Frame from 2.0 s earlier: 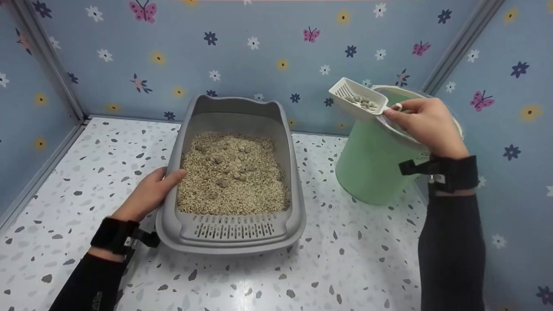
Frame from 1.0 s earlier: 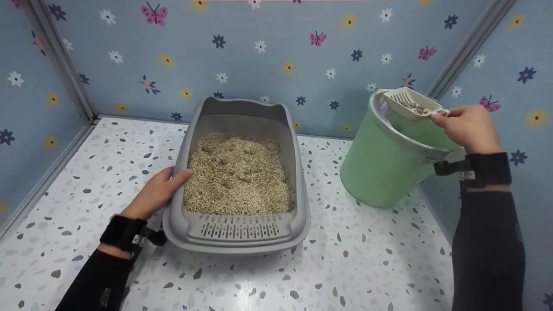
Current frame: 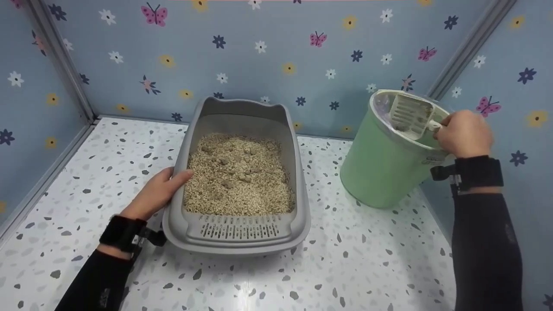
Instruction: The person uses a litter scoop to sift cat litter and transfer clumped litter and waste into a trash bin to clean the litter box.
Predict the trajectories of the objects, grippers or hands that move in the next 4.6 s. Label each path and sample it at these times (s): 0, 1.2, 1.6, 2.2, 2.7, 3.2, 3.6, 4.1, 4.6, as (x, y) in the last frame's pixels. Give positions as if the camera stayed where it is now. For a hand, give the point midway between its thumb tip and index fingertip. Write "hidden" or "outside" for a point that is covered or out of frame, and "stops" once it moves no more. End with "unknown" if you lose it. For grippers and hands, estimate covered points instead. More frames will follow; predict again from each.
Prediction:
white slotted litter scoop: (412, 117) (399, 93) (339, 105) (288, 138) (249, 131) (219, 132) (212, 140) (211, 146) (228, 148)
right hand: (433, 127) (417, 111) (361, 116) (307, 136) (269, 134) (233, 131) (227, 139) (226, 142) (246, 143)

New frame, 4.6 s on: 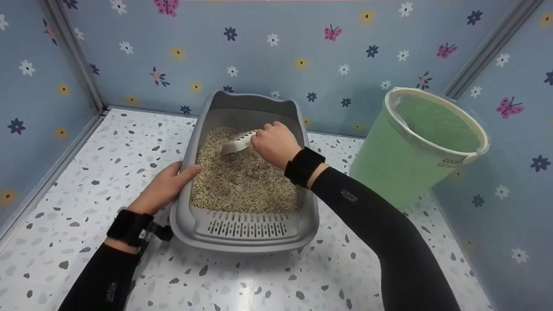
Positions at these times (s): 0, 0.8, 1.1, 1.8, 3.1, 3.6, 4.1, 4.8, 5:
white slotted litter scoop: (238, 143) (229, 136) (219, 137) (240, 148) (252, 148) (255, 138) (253, 144) stops
right hand: (256, 139) (251, 133) (234, 135) (254, 139) (264, 139) (274, 133) (269, 144) stops

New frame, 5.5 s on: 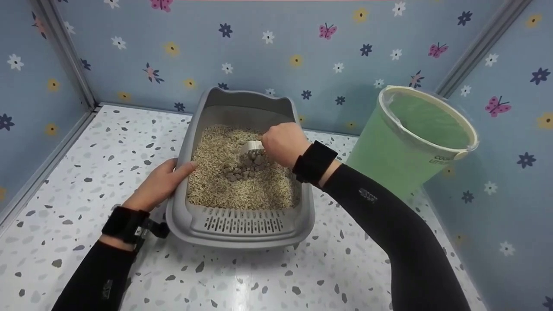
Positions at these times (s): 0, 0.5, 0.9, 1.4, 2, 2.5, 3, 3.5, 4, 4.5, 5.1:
white slotted litter scoop: (253, 149) (267, 135) (283, 156) (275, 157) (270, 162) (267, 161) (236, 167) (217, 169) (217, 169) (217, 166) (221, 145)
right hand: (270, 140) (278, 123) (277, 132) (283, 126) (276, 139) (277, 140) (255, 161) (233, 168) (236, 166) (237, 165) (245, 152)

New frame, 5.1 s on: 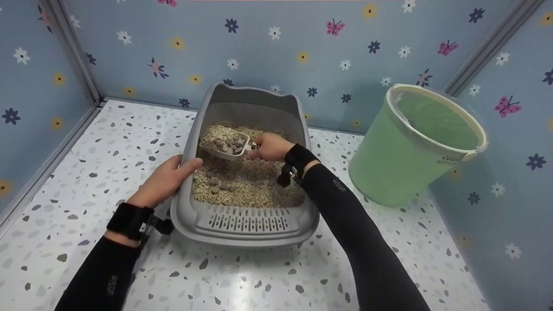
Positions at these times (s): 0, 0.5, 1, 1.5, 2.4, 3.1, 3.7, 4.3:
white slotted litter scoop: (226, 143) (241, 126) (249, 121) (257, 140) (267, 153) (273, 162) (268, 159) hidden
right hand: (249, 150) (261, 138) (271, 134) (276, 146) (288, 160) (294, 165) (289, 163) unknown

